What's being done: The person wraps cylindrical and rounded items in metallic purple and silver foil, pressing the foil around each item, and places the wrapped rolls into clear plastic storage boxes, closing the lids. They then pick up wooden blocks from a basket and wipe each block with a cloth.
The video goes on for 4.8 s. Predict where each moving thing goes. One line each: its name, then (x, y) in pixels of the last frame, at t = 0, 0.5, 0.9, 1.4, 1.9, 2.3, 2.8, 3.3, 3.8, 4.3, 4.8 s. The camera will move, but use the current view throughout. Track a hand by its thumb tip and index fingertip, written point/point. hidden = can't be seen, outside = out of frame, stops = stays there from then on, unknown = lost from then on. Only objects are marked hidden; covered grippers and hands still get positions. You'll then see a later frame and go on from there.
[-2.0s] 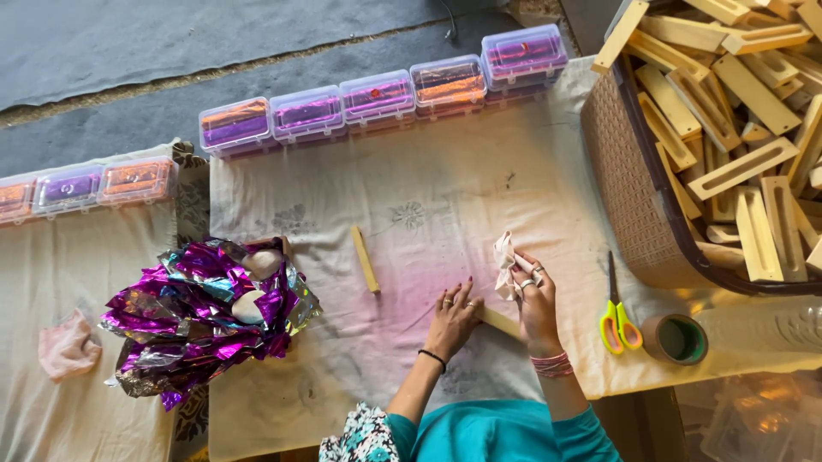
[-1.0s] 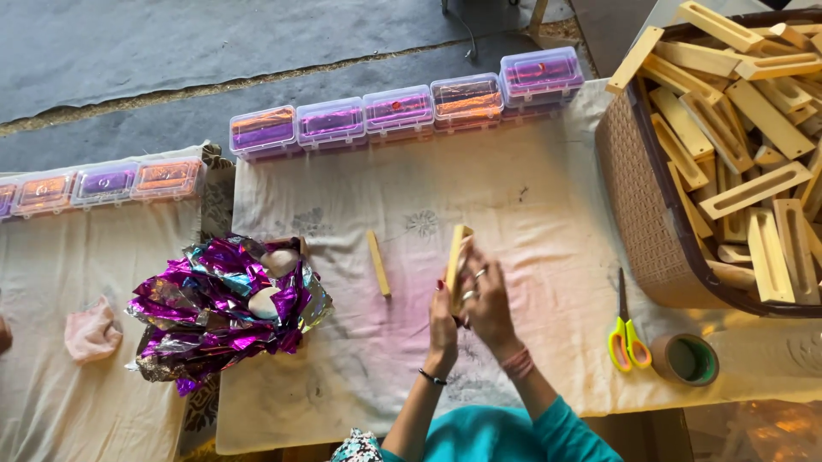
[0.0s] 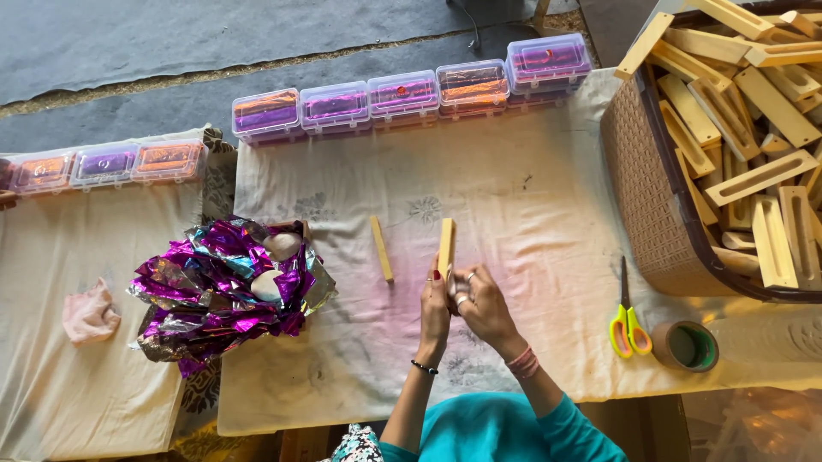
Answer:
pale pink wiping cloth: (452, 285) (467, 239) (476, 236) (502, 260) (473, 252) (448, 288) (494, 242) (468, 275) (474, 254) (472, 241) (458, 280)
slotted wooden block: (446, 254) (460, 270) (466, 269) (482, 281) (464, 285) (449, 258) (485, 282) (469, 270) (475, 301) (465, 296) (453, 264)
left hand: (437, 273)/(444, 253) (446, 283)/(461, 270) (459, 282)/(465, 265) (469, 293)/(479, 286) (461, 289)/(466, 280) (446, 279)/(448, 265) (487, 310)/(482, 280) (463, 289)/(478, 285) (457, 288)/(475, 270) (456, 288)/(468, 276) (446, 269)/(449, 252)
right hand: (467, 288)/(458, 269) (463, 261)/(459, 232) (472, 261)/(478, 231) (513, 245)/(503, 232) (461, 261)/(483, 225) (457, 275)/(460, 253) (517, 244)/(496, 239) (488, 263)/(475, 258) (470, 264)/(481, 228) (467, 264)/(474, 233) (467, 285)/(466, 256)

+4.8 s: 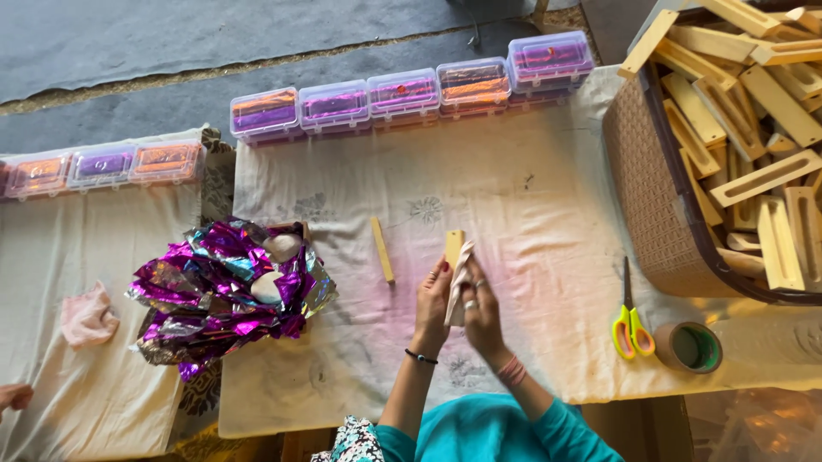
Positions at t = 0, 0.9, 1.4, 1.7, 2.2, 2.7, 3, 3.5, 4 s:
pale pink wiping cloth: (459, 280) (454, 269) (457, 281) (439, 299) (486, 262) (486, 273) (505, 276) (504, 292) (501, 298)
slotted wooden block: (453, 263) (445, 265) (440, 260) (432, 264) (471, 281) (480, 297) (441, 267) (368, 240) hidden
slotted wooden block: (383, 250) (383, 250) (383, 250) (383, 250) (383, 250) (383, 250) (383, 250) (380, 241) (363, 242)
left hand: (447, 269)/(450, 252) (445, 280)/(446, 258) (444, 271)/(447, 252) (422, 262)/(442, 261) (470, 285)/(478, 266) (476, 300)/(484, 298) (443, 274)/(450, 270) (385, 249)/(368, 240) (373, 249)/(355, 242)
right hand: (468, 285)/(467, 256) (463, 281)/(456, 252) (467, 289)/(460, 269) (442, 311)/(441, 283) (483, 271)/(490, 248) (500, 258)/(487, 260) (525, 259)/(506, 258) (516, 271)/(495, 279) (514, 273)/(494, 280)

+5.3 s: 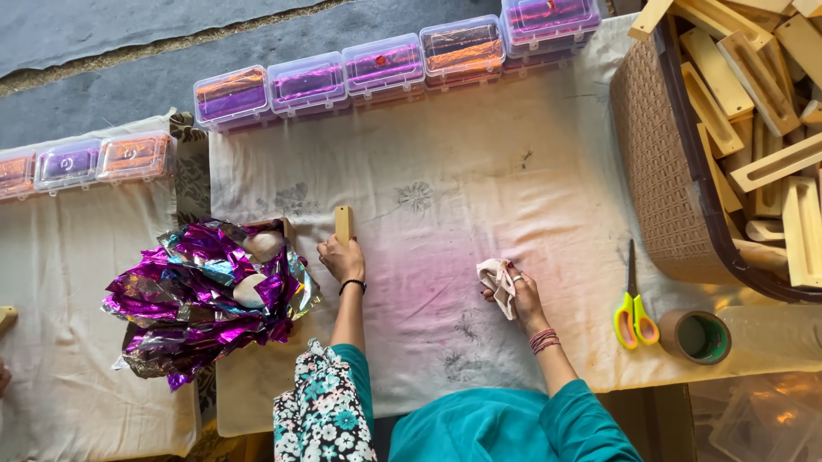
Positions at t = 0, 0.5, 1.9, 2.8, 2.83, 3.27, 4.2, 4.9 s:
pale pink wiping cloth: (497, 284) (495, 285) (537, 245) (537, 245) (537, 245) (537, 245) (537, 245) (496, 255)
slotted wooden block: hidden hidden hidden outside outside outside (471, 282) (436, 277)
slotted wooden block: hidden hidden hidden outside outside (761, 237) (494, 309) (509, 307)
left hand: (353, 238)/(339, 236) (375, 243)/(333, 230) (436, 289)/(417, 269) (436, 290)/(419, 270) (436, 290)/(419, 270) (436, 291)/(419, 271) (464, 291)/(476, 287) (426, 284)/(434, 273)
right hand: (513, 263)/(492, 267) (511, 265)/(492, 267) (768, 214)/(803, 197) outside outside outside (483, 281)/(484, 270) (504, 261)/(498, 247)

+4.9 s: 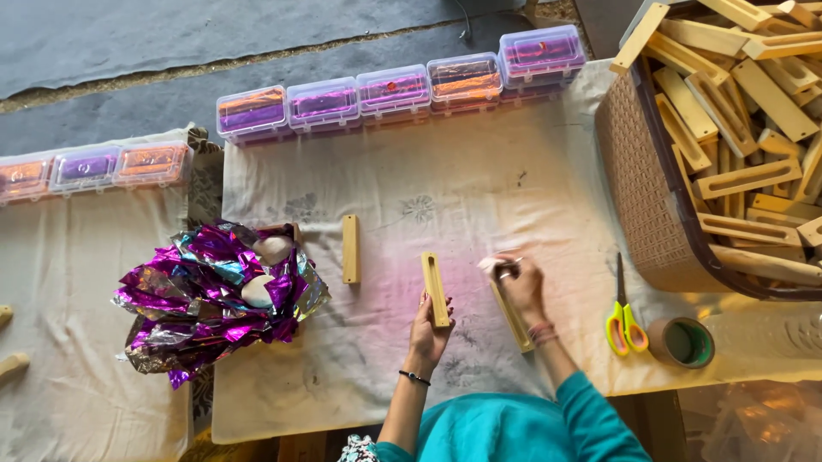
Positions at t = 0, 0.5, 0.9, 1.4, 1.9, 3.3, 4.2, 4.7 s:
pale pink wiping cloth: (495, 267) (458, 255) (476, 260) (453, 278) (450, 285) (428, 266) (429, 292) (449, 284)
slotted wooden block: (435, 290) (448, 301) (452, 284) (434, 268) (430, 268) (431, 260) (420, 268) (430, 263)
left hand: (426, 296)/(433, 286) (436, 295)/(446, 286) (440, 290)/(450, 278) (433, 285)/(438, 268) (424, 285)/(430, 267) (428, 293)/(436, 274) (433, 294)/(432, 280) (425, 279)/(425, 259)
right hand: (502, 273)/(496, 260) (461, 269)/(458, 255) (485, 271)/(477, 256) (455, 302)/(444, 284) (449, 298)/(446, 286) (440, 280)/(431, 255) (442, 294)/(440, 269) (459, 304)/(449, 278)

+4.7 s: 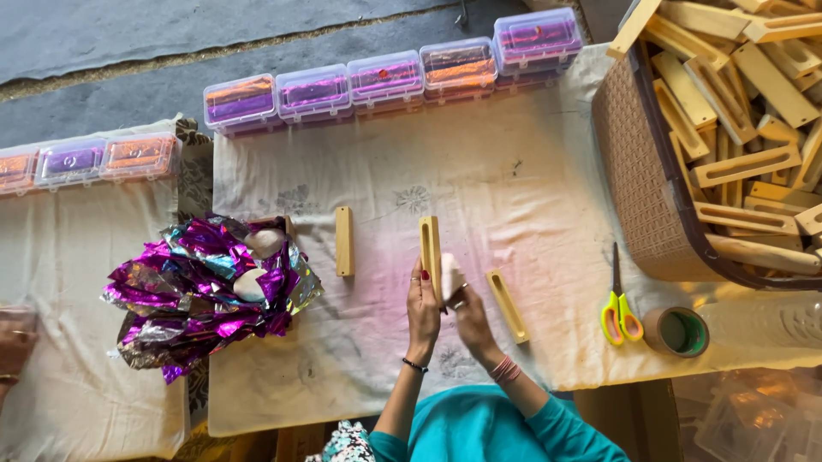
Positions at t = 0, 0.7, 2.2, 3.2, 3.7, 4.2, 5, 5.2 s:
pale pink wiping cloth: (451, 277) (450, 247) (432, 266) (439, 270) (445, 267) (448, 260) (469, 240) (458, 279)
slotted wooden block: (430, 257) (437, 248) (433, 239) (428, 253) (429, 250) (419, 240) (458, 259) (430, 244)
left hand: (425, 273)/(426, 252) (438, 275)/(442, 257) (431, 274)/(445, 270) (426, 269)/(425, 255) (432, 265)/(448, 258) (425, 256)/(448, 242) (451, 273)/(463, 266) (430, 263)/(438, 256)
right hand: (461, 297)/(451, 271) (456, 279)/(454, 246) (442, 281)/(442, 243) (450, 290)/(446, 261) (451, 298)/(444, 262) (446, 289)/(436, 256) (467, 239)/(468, 232) (453, 273)/(452, 267)

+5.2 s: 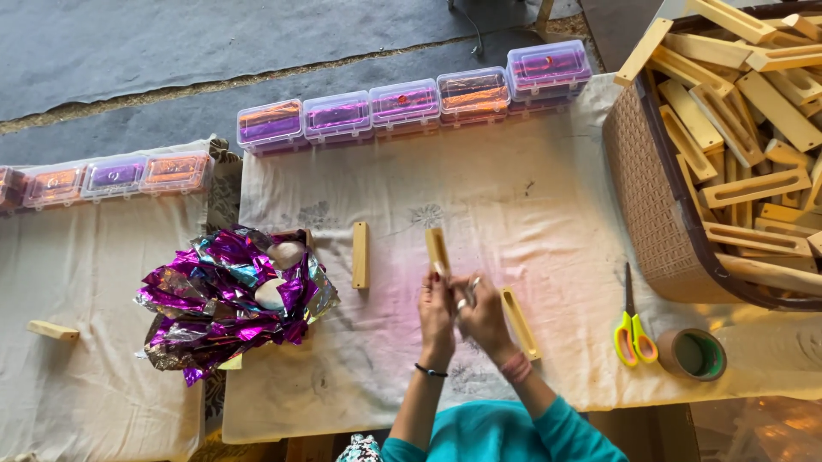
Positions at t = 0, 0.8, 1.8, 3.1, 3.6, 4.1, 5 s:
pale pink wiping cloth: (465, 293) (437, 303) (467, 249) (450, 253) (453, 263) (437, 291) (458, 277)
slotted wooden block: (438, 259) (427, 269) (470, 298) (444, 278) (459, 292) (436, 270) (456, 283)
left hand: (438, 278)/(446, 270) (426, 277)/(419, 259) (463, 295)/(463, 270) (425, 289)/(453, 277) (452, 297)/(461, 287) (429, 288)/(441, 279) (446, 289)/(461, 294)
right hand: (459, 287)/(459, 281) (455, 318)/(446, 303) (476, 240)/(469, 230) (453, 280)/(455, 244) (472, 249)/(466, 235) (448, 300)/(447, 288) (465, 279)/(463, 273)

